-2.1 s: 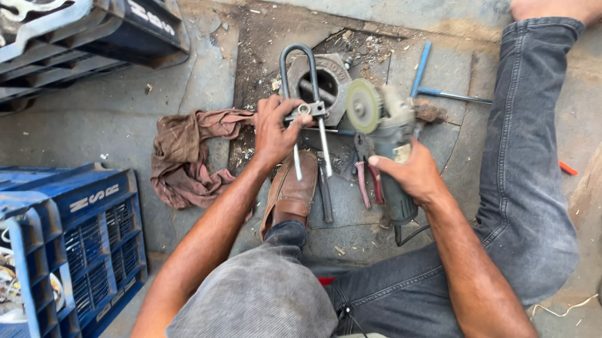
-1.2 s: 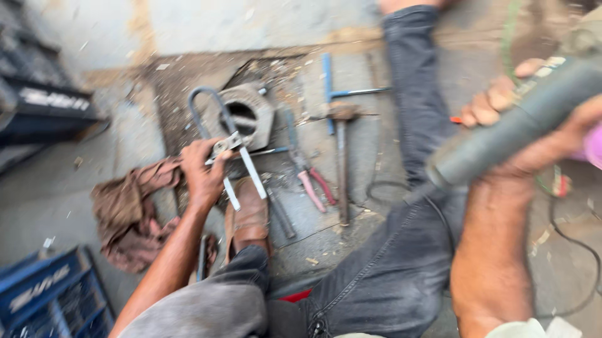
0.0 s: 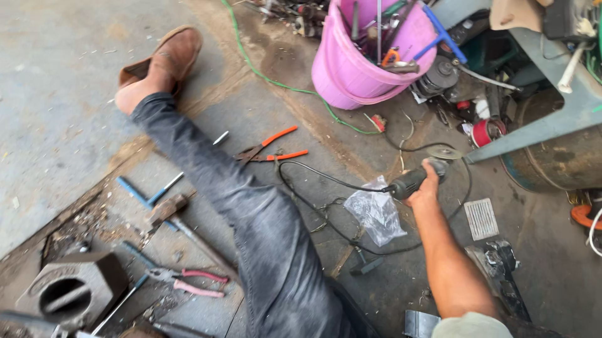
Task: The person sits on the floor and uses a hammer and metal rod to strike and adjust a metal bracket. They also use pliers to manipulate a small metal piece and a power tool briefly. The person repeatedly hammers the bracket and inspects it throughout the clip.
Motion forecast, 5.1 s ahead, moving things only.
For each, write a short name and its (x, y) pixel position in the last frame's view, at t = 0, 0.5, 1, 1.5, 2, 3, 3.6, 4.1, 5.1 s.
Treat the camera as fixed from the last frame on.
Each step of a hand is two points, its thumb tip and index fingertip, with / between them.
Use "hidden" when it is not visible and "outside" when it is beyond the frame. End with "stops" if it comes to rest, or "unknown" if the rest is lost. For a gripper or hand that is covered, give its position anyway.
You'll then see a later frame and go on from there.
U-shaped metal bracket: (62, 332) outside outside (62, 327) (69, 297) (55, 292) (76, 292) (68, 291) (63, 289)
right hand: (428, 156)/(412, 167) (425, 169)/(415, 172) (419, 157)/(416, 154) (186, 87)/(188, 76) (328, 107)/(335, 101) (153, 245)/(154, 233) (162, 241)/(165, 230) (167, 254)/(172, 243) (181, 270)/(196, 252)

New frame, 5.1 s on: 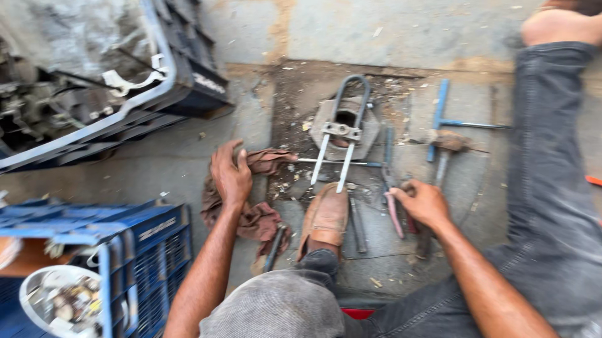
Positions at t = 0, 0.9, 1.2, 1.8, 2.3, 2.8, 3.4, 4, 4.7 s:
hammer with metal handle: (440, 176) (440, 176) (440, 176) (440, 176) (440, 176) (440, 176) (440, 176) (436, 177) (556, 229)
metal chisel rod: (274, 250) (274, 245) (270, 240) (288, 179) (375, 116) (383, 135) (391, 135) (396, 137) (386, 157)
left hand: (245, 153)/(241, 143) (278, 250)/(269, 240) (274, 248)/(264, 239) (305, 195)/(307, 184) (385, 125)/(383, 117) (394, 141)/(386, 128) (396, 145)/(393, 126) (412, 142)/(404, 123) (417, 149)/(391, 157)
right hand: (390, 192)/(404, 189) (413, 177)/(424, 179) (423, 172)/(431, 176) (427, 168)/(435, 173) (425, 170)/(434, 174) (423, 170)/(433, 174) (422, 171)/(431, 175) (425, 182)/(441, 182) (502, 261)/(526, 234)

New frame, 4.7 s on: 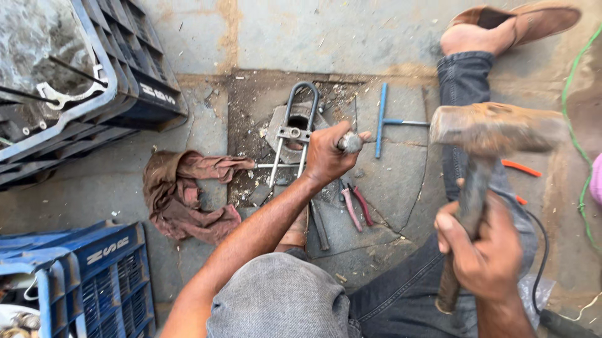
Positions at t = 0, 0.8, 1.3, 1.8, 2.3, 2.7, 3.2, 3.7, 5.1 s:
U-shaped metal bracket: (294, 133) (294, 133) (294, 133) (294, 133) (294, 133) (294, 133) (294, 133) (294, 133) (286, 123)
hammer with metal handle: (478, 183) (566, 209) (429, 199) (426, 204) (565, 232) (565, 175) (407, 190) (391, 203) (390, 202)
metal chisel rod: (340, 144) (344, 147) (327, 131) (332, 134) (334, 140) (329, 145) (338, 153) (230, 114) (281, 187)
left hand: (367, 135)/(345, 145) (353, 142)/(346, 143) (345, 129)/(339, 133) (347, 130)/(342, 135) (346, 143)/(342, 142) (342, 144)/(339, 141) (344, 154)/(348, 144) (265, 109)/(251, 116) (285, 154)/(290, 159)
right hand: (443, 217)/(458, 192) (482, 224)/(500, 197) (431, 211)/(432, 181) (431, 223)/(435, 189) (429, 196)/(440, 161) (495, 184)/(484, 183) (408, 209)/(416, 174) (394, 197)/(393, 176) (391, 195)/(390, 178)

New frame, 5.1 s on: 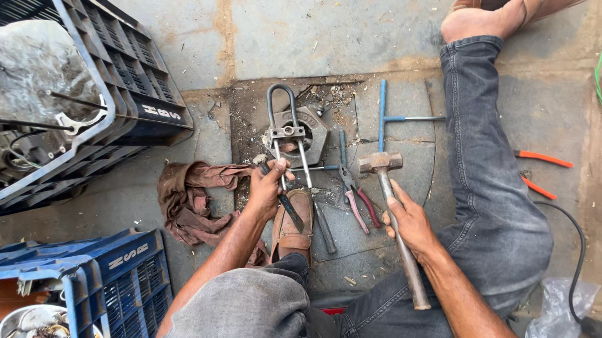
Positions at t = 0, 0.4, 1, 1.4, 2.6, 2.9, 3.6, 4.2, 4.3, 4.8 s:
U-shaped metal bracket: (287, 131) (295, 123) (280, 130) (286, 129) (286, 138) (289, 140) (289, 147) (288, 152) stops
hammer with metal handle: (392, 207) (391, 207) (391, 207) (392, 208) (390, 207) (389, 208) (390, 210) (387, 210) (386, 211) (380, 211)
metal chisel rod: (280, 194) (291, 187) (291, 190) (249, 151) (235, 179) (252, 201) (248, 184) (287, 185) (295, 194) (308, 198)
left hand: (283, 162)/(289, 167) (292, 157)/(299, 160) (293, 157)/(289, 165) (252, 116)/(245, 114) (238, 147)/(243, 156) (258, 164)/(258, 176) (258, 160)/(262, 169) (315, 182)/(294, 189) (325, 190)/(302, 197) (328, 231)/(321, 229)
right hand: (389, 200)/(390, 182) (388, 200)/(390, 182) (389, 199)/(391, 182) (387, 199)/(389, 182) (386, 199)/(389, 182) (384, 199)/(386, 182) (382, 201)/(386, 184) (378, 202)/(386, 185) (378, 202)/(385, 186) (370, 213)/(388, 187)

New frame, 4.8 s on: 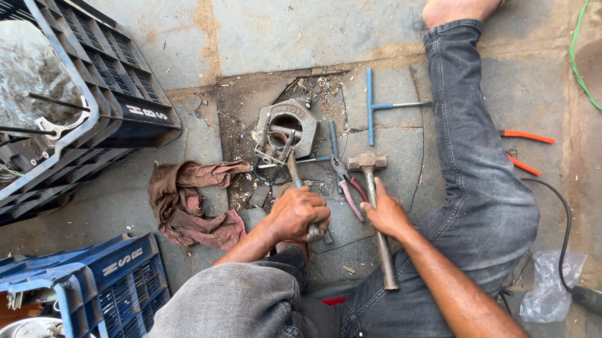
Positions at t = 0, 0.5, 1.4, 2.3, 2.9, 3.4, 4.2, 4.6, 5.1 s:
U-shaped metal bracket: (277, 147) (277, 147) (279, 140) (280, 141) (285, 136) (293, 140) (282, 123) (279, 125) (279, 131)
metal chisel rod: (301, 192) (302, 194) (306, 192) (309, 191) (281, 175) (269, 170) (278, 174) (311, 176) (309, 173)
left hand: (323, 223)/(316, 222) (324, 227)/(317, 222) (324, 229)/(318, 219) (327, 224)/(323, 213) (305, 165)/(290, 179) (287, 162)/(274, 174) (297, 173)/(281, 179) (336, 195)/(323, 193) (332, 180)/(319, 182)
right hand: (365, 205)/(381, 178) (319, 163)/(313, 145) (315, 133)/(311, 129) (313, 134)/(311, 130) (320, 136)/(319, 130) (318, 162)/(321, 153) (315, 120)/(318, 118) (314, 121)/(316, 118) (316, 126)/(317, 119)

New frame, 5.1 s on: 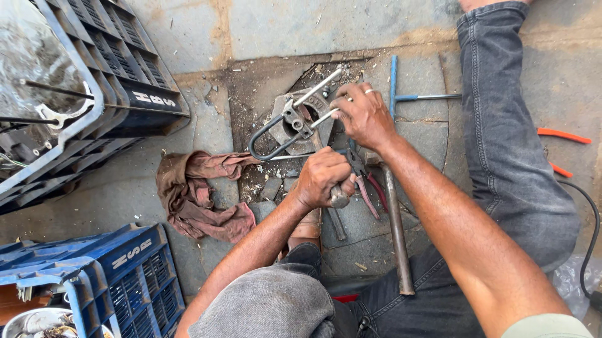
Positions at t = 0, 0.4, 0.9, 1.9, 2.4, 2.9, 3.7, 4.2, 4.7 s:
U-shaped metal bracket: (296, 122) (291, 125) (271, 135) (271, 135) (271, 135) (271, 135) (271, 135) (271, 135) (222, 105)
hammer with metal handle: (392, 199) (392, 199) (386, 198) (357, 241) (376, 229) (369, 221) (394, 174) (388, 164) (381, 166)
metal chisel rod: (327, 169) (329, 167) (328, 166) (323, 165) (328, 164) (321, 160) (309, 202) (293, 197) (288, 194)
left hand: (352, 177)/(338, 179) (355, 181)/(341, 181) (353, 177)/(337, 179) (350, 176)/(341, 173) (352, 183)/(337, 179) (332, 171)/(322, 172) (324, 215)/(315, 205) (270, 175)/(268, 152) (214, 117)/(220, 84)
right hand: (334, 114)/(335, 107) (332, 116)/(334, 93) (373, 192)/(382, 192) (377, 247)/(380, 247) (394, 240)/(392, 228) (386, 226)/(392, 218) (396, 190)/(405, 190) (391, 180)/(404, 177) (385, 184)/(400, 176)

